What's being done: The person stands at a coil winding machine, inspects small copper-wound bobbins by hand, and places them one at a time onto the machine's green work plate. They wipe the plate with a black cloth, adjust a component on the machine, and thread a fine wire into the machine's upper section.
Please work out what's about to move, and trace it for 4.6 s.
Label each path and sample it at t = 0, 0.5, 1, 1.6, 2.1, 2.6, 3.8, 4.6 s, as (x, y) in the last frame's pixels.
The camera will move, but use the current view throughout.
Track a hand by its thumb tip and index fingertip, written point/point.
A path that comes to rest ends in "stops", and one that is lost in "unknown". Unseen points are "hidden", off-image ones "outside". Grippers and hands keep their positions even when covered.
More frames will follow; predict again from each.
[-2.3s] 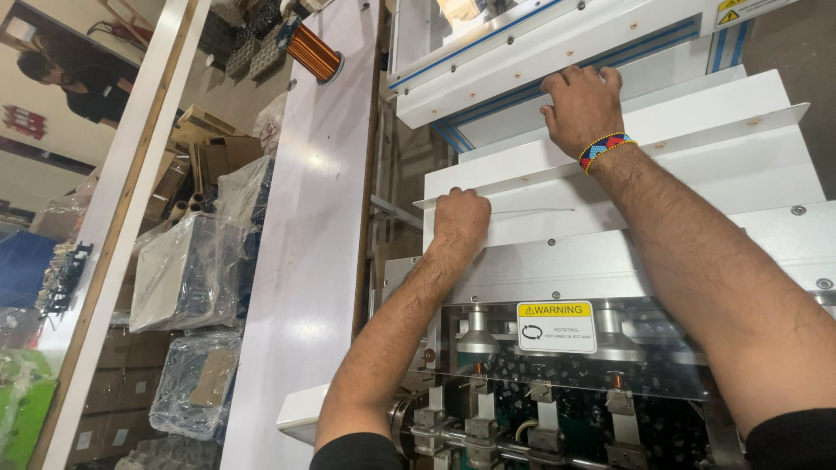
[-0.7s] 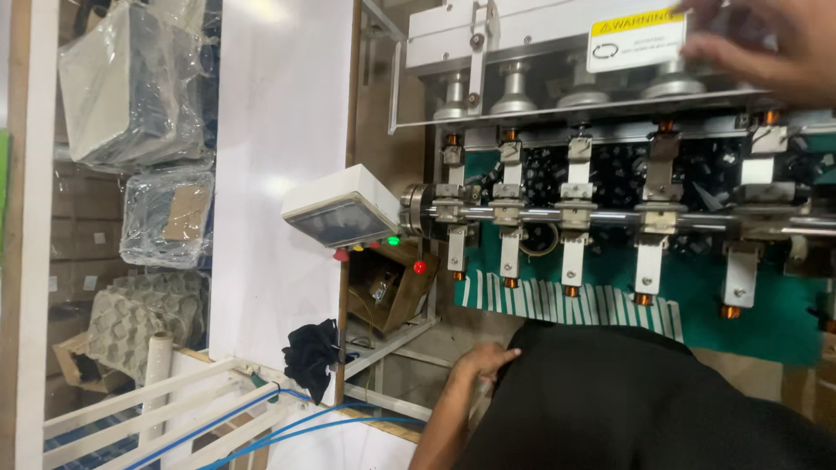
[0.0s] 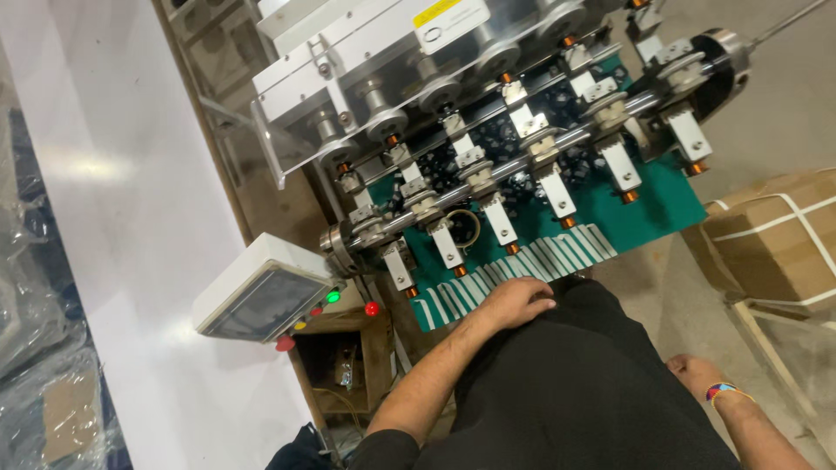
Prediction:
copper-wound bobbin: (696, 167) (696, 167) (696, 167) (671, 173) (613, 283) (523, 296) (570, 285) (584, 282)
white tape strip: (602, 240) (602, 240) (602, 240) (602, 240) (602, 240) (602, 240) (602, 240) (602, 303)
left hand: (551, 304)/(550, 295) (657, 178)/(704, 145) (618, 217)/(612, 224) (644, 223)/(640, 229) (607, 296)/(605, 265) (529, 295)/(523, 270) (569, 297)/(548, 282) (582, 295)/(579, 260)
right hand: (651, 365)/(656, 361) (667, 275)/(666, 272) (680, 230)/(668, 222) (652, 161)/(641, 179) (599, 256)/(619, 282) (569, 305)/(565, 310) (580, 229)/(575, 221) (582, 276)/(574, 259)

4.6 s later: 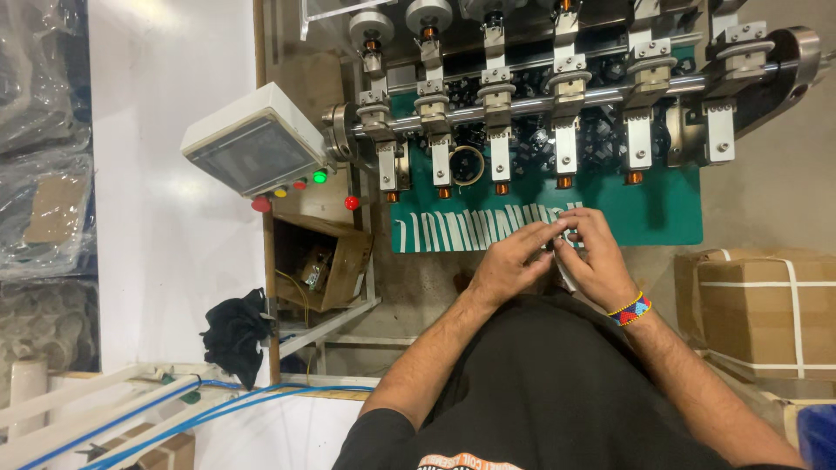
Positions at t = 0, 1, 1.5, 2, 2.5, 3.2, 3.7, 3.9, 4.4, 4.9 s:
copper-wound bobbin: (555, 239) (549, 247) (602, 240) (617, 246) (646, 205) stops
copper-wound bobbin: (635, 176) (635, 176) (635, 176) (635, 176) (635, 176) (598, 228) (542, 233) (526, 212) (560, 215) (544, 237)
white tape strip: (566, 274) (554, 247) (600, 241) (618, 245) hidden hidden hidden hidden hidden hidden
left hand: (549, 257)/(560, 220) (536, 249)/(550, 241) (603, 255)/(604, 198) (611, 236)/(592, 211) (598, 174)/(592, 170) (579, 240)/(579, 211) (540, 248)/(546, 216) (528, 226)/(526, 196) (555, 226)/(552, 206) (536, 252)/(524, 234)
right hand: (558, 242)/(558, 223) (566, 246)/(565, 233) (607, 230)/(606, 226) (615, 251)/(610, 236) (640, 206)/(648, 183) (598, 215)/(587, 240) (565, 223)/(554, 256) (558, 257)/(549, 269) (570, 239)/(563, 248) (577, 235)/(578, 219)

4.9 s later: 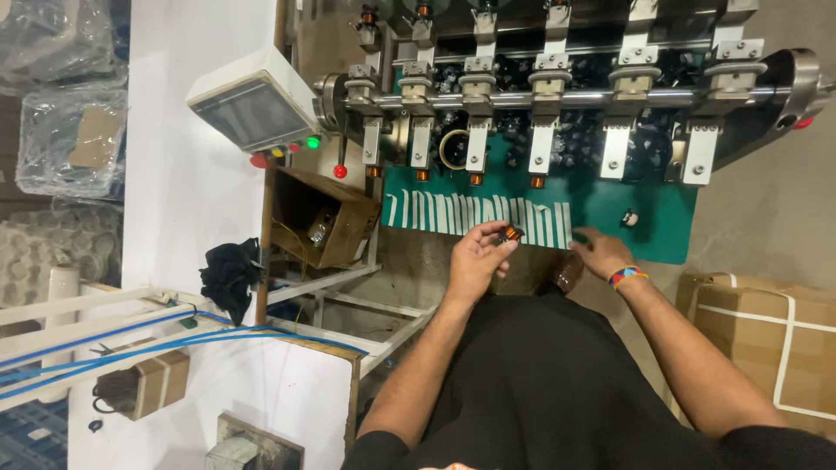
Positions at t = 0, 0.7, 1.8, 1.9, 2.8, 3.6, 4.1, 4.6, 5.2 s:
copper-wound bobbin: (512, 234) (510, 231) (511, 241) (521, 244) (634, 224) stops
copper-wound bobbin: (537, 181) (537, 181) (537, 181) (537, 181) (537, 181) (507, 247) (497, 215) (536, 220) (510, 241)
white tape strip: (568, 225) (518, 266) (524, 240) (533, 245) hidden hidden hidden hidden hidden
left hand: (510, 246)/(504, 227) (514, 249)/(510, 203) (510, 257)/(523, 204) (523, 259)/(535, 205) (505, 177)/(501, 170) (501, 259)/(511, 230) (497, 226)/(508, 203) (531, 232)/(534, 208) (513, 255)/(507, 231)
right hand: (562, 236)/(568, 220) (522, 249)/(521, 234) (539, 240)/(539, 231) (540, 240)/(540, 233) (613, 227)/(622, 209) (532, 235)/(528, 263) (523, 257)/(516, 271) (525, 260)/(525, 272) (549, 199)/(551, 196)

